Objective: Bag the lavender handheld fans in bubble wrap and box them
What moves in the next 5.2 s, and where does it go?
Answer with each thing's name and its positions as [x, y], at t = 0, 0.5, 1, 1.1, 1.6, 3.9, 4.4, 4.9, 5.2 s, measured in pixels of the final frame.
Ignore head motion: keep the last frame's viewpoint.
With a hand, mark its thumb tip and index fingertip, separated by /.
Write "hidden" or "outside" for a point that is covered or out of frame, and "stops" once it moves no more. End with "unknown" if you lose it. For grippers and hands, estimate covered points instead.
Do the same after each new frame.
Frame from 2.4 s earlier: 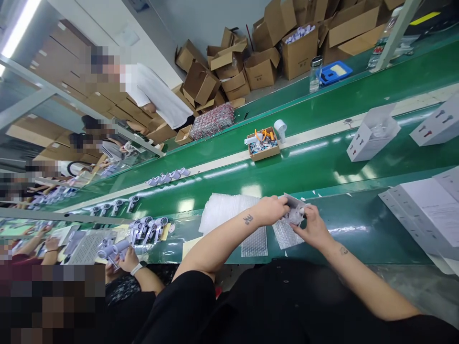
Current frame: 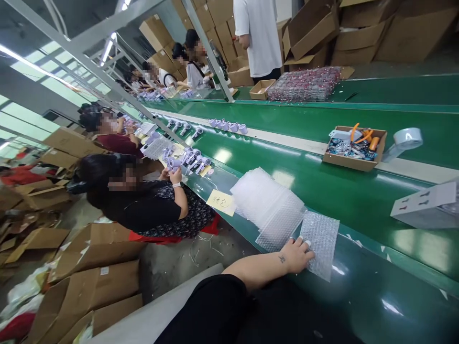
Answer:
lavender handheld fan: hidden hidden hidden hidden hidden [210, 186] [210, 186] [214, 174] [237, 184]
bubble wrap bag: [318, 244] [318, 244] [326, 241] [318, 239] [297, 228] hidden hidden [300, 233] [295, 232]
left hand: [310, 266]/[312, 255] [284, 240]/[278, 234] [271, 239]/[271, 239] [273, 235]/[270, 233] [246, 180]/[242, 185] unknown

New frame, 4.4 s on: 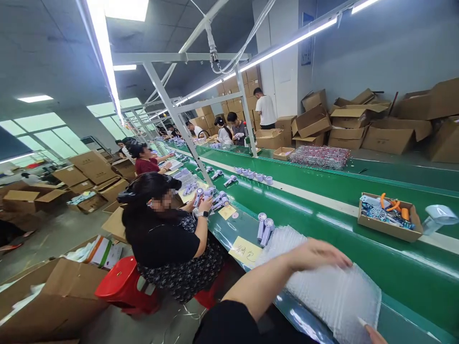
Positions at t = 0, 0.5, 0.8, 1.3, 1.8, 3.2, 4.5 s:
lavender handheld fan: [261, 226] [261, 217] [303, 229] outside outside outside outside
bubble wrap bag: hidden [361, 315] [359, 310] [363, 311] [384, 321] [428, 342] outside

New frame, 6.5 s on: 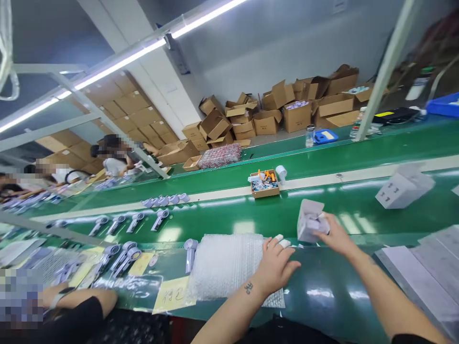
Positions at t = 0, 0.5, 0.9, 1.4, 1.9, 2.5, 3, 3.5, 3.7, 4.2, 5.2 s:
white product box: [311, 222] [351, 193] stops
lavender handheld fan: [190, 254] [185, 254] [221, 256] [279, 260] [297, 313] [309, 311] [306, 305] [309, 308] [319, 297] [295, 267] [323, 241]
bubble wrap bag: [273, 282] [273, 282] [273, 282] [273, 282] [279, 259] [277, 262] [294, 266] [310, 302] [315, 301] [290, 260] [314, 236]
left hand: [299, 267]/[297, 254] [182, 257]/[185, 262] unknown

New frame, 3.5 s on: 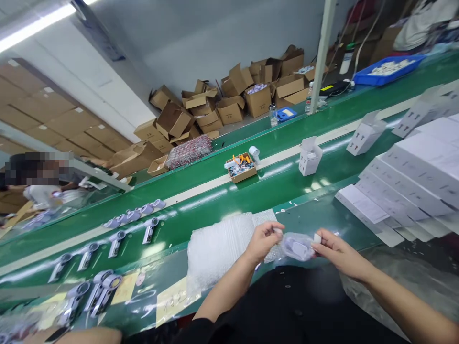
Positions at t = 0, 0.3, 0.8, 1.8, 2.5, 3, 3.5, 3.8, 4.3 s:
white product box: hidden hidden hidden [327, 207] [317, 172] [282, 160] [271, 173] stops
lavender handheld fan: [297, 247] [308, 237] [287, 225] [307, 195] [308, 182] [285, 162] hidden hidden hidden
bubble wrap bag: [297, 247] [300, 245] [276, 223] [291, 196] [300, 189] [287, 165] hidden hidden hidden
bubble wrap bag: [267, 227] [267, 227] [267, 227] [267, 227] [288, 230] [278, 233] [274, 233] [271, 230] [246, 236]
left hand: [285, 238]/[284, 225] [307, 253]/[302, 232] [268, 217]/[265, 217] [285, 194]/[280, 194] [296, 223]/[293, 216] [288, 256]/[287, 243] [260, 252]/[258, 246] [256, 259]/[254, 251] [249, 264]/[246, 257]
right hand: [313, 243]/[317, 248] [322, 233]/[324, 232] unknown

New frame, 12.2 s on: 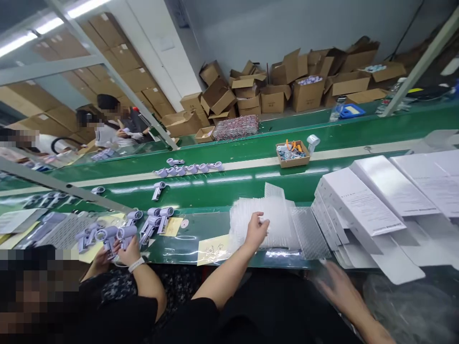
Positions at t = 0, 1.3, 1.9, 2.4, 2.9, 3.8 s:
bubble wrap bag: [275, 214] [245, 225] [263, 253] [276, 261] [262, 259] [238, 230]
left hand: [270, 222]/[265, 216] [254, 231]/[250, 232] [261, 276]/[264, 266] [272, 291]/[263, 293] [242, 272]/[243, 268] [223, 243]/[221, 240]

